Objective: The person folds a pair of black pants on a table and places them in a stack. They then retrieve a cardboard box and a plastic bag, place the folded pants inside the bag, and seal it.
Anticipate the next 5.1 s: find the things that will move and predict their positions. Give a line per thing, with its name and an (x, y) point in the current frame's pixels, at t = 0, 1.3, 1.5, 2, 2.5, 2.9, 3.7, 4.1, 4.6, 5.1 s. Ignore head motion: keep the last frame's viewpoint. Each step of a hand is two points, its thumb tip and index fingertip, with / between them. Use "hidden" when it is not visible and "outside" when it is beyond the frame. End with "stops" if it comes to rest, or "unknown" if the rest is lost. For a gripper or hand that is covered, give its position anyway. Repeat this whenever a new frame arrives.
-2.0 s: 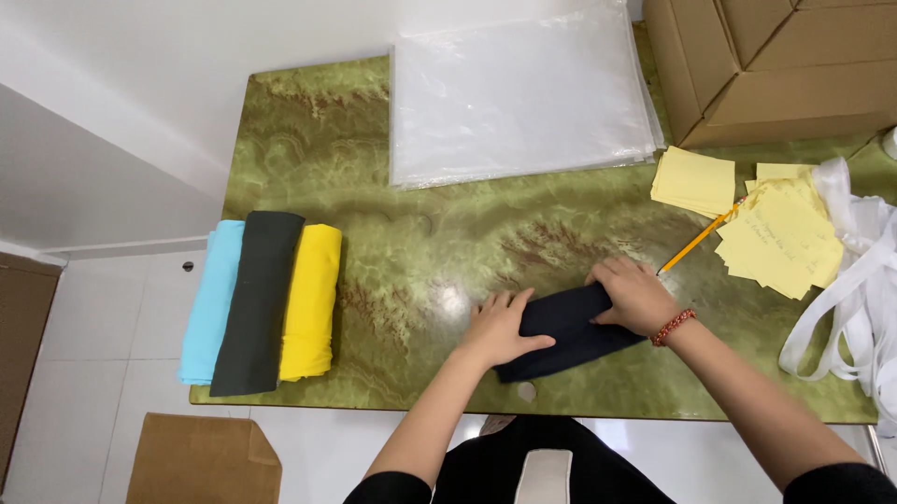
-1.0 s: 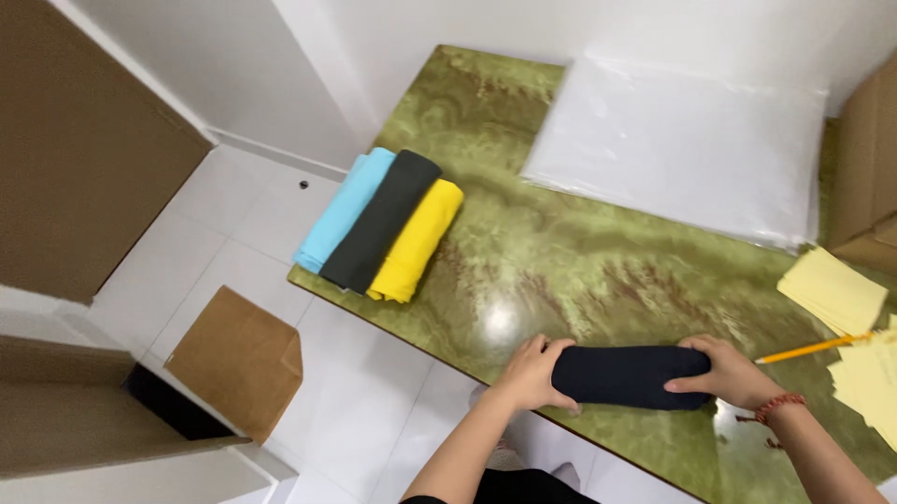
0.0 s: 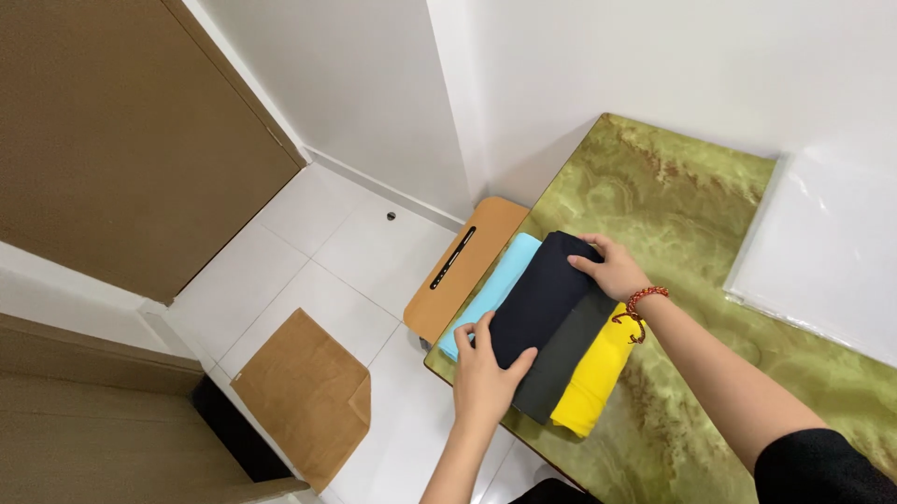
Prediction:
left hand: (531, 351)/(493, 316) outside unknown
right hand: (571, 258)/(575, 240) outside unknown

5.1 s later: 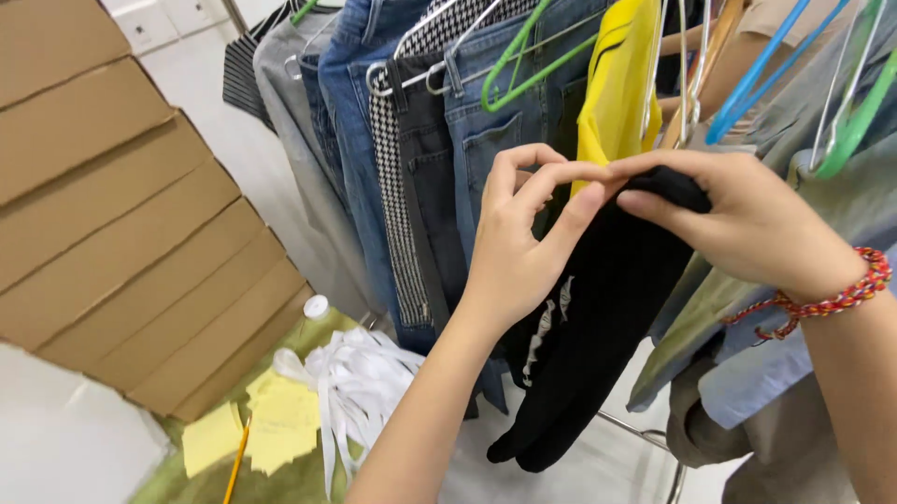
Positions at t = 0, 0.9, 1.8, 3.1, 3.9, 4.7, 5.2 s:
black drawstring pants: (596, 315) (537, 367) (447, 461) (423, 444) (456, 412) (464, 376) (345, 465)
left hand: (592, 193)/(602, 176) outside outside outside outside outside outside
right hand: (624, 203)/(601, 179) (559, 312)/(537, 319) (496, 376)/(485, 367) outside/(377, 491) (446, 407)/(433, 364) (476, 334)/(485, 353) (268, 443)/(274, 464)

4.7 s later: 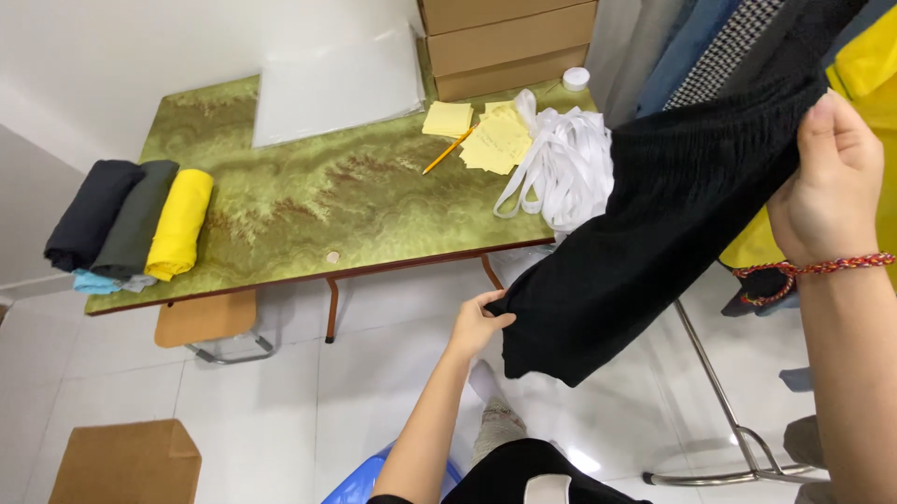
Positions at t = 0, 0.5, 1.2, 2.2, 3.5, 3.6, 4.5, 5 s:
black drawstring pants: (645, 231) (484, 210) (302, 160) (326, 145) (337, 149) (337, 152) (340, 153) (340, 159)
left hand: (512, 317)/(508, 293) (381, 314)/(380, 299) (238, 247)/(242, 246) (263, 177)/(265, 181) (282, 191)/(266, 192) (279, 189)/(269, 191) (304, 194)/(305, 184) (307, 187)/(308, 172)
right hand: (812, 100)/(795, 130) (565, 57)/(552, 82) outside (356, 40)/(354, 45) (332, 84)/(352, 73) (339, 88)/(356, 77) (341, 85)/(340, 78) (343, 116)/(337, 102)

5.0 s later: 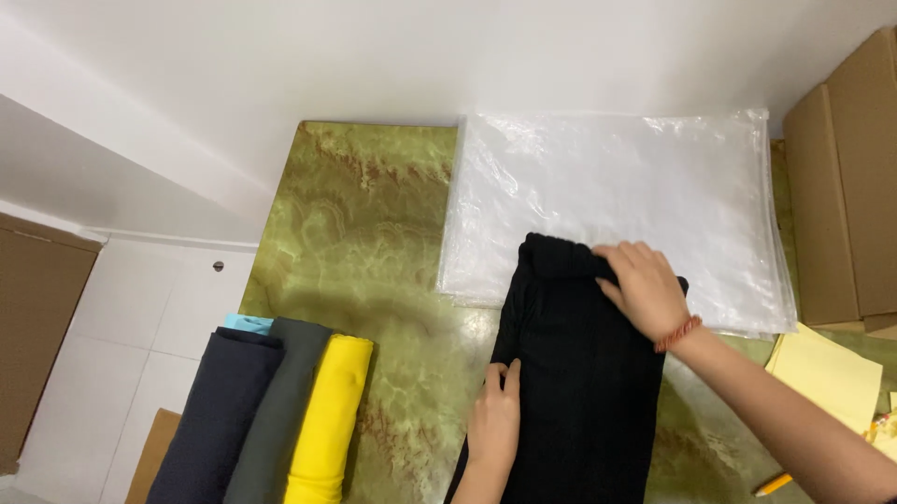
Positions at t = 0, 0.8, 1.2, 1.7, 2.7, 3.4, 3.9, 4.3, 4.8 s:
black drawstring pants: (584, 375) (576, 417) (564, 443) (553, 448) (538, 494) outside (554, 495) (562, 487) (565, 501)
left hand: (512, 393)/(516, 361) (519, 383)/(519, 370) (518, 351)/(508, 359) (491, 365)/(488, 353) (490, 446)/(484, 387) (482, 461)/(487, 442) (502, 449)/(501, 371) (482, 418)/(502, 398) (508, 456)/(504, 377)
right hand: (599, 282)/(595, 253) (581, 331)/(592, 299) (577, 401)/(571, 380) (596, 399)/(603, 359) (605, 455)/(616, 418) (712, 457)/(686, 453) (624, 443)/(639, 411) (661, 433)/(640, 417) (620, 475)/(633, 393)

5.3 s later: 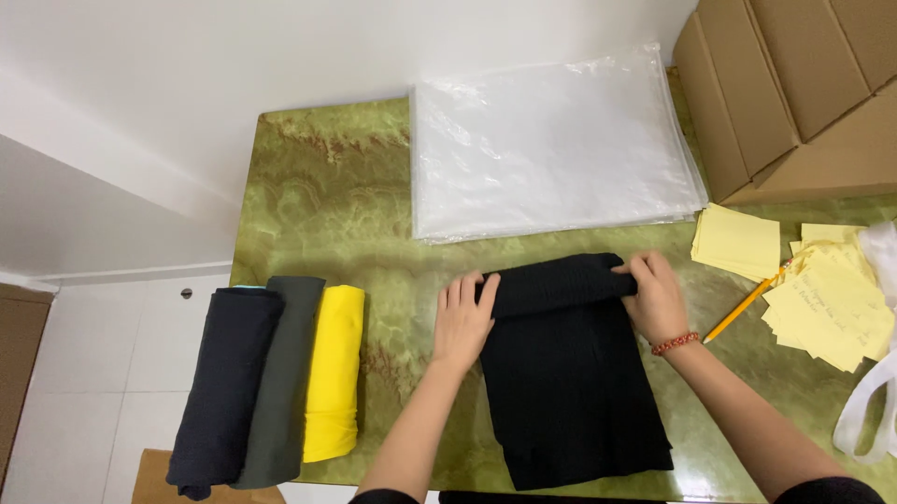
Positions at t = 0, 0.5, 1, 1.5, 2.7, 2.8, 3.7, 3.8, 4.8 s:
black drawstring pants: (568, 361) (576, 371) (564, 326) (573, 345) (612, 368) (628, 367) (796, 386) (800, 392) (808, 382)
yellow pencil: (744, 304) (744, 304) (744, 304) (744, 304) (751, 297) (757, 291) (813, 292) stops
left hand: (488, 319)/(493, 276) (508, 333)/(503, 299) (501, 321)/(498, 270) (531, 356)/(526, 355) (608, 396)/(608, 339) (629, 393)/(623, 334) (770, 359)/(787, 334) (791, 363)/(818, 338) (795, 360)/(819, 329)
right hand: (622, 294)/(620, 272) (601, 310)/(606, 258) (608, 296)/(598, 249) (623, 317)/(619, 295) (698, 324)/(701, 311) (711, 322)/(717, 328) (779, 410)/(796, 366) (787, 411)/(800, 367) (756, 400)/(803, 349)

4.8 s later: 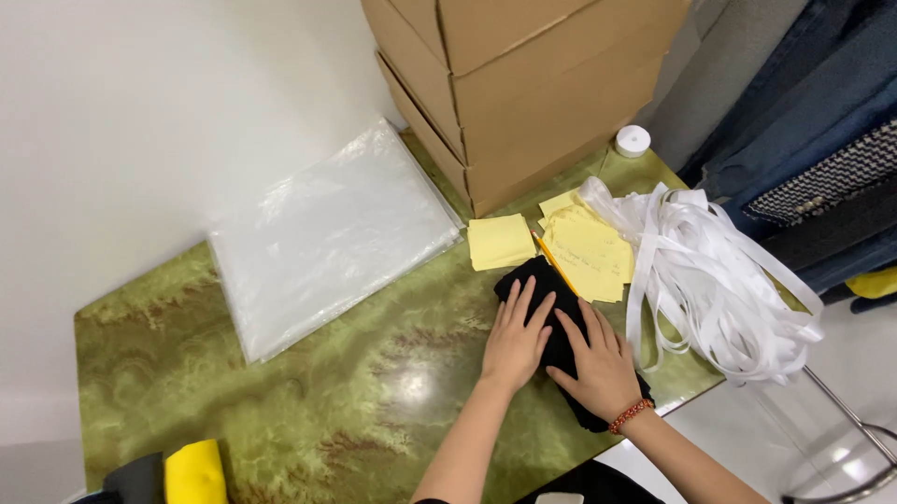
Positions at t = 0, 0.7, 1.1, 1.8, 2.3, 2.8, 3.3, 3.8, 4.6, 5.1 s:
left hand: (548, 327)/(551, 294) (345, 392)/(326, 359) (286, 430)/(267, 406) (314, 447)/(280, 414) (310, 452)/(282, 422) (239, 337)/(239, 306) (69, 107)/outside unknown
right hand: (551, 370)/(558, 313) (477, 339)/(481, 297) (422, 374)/(429, 333) (420, 375)/(424, 336) (423, 374)/(427, 336) (409, 280)/(409, 231) outside unknown

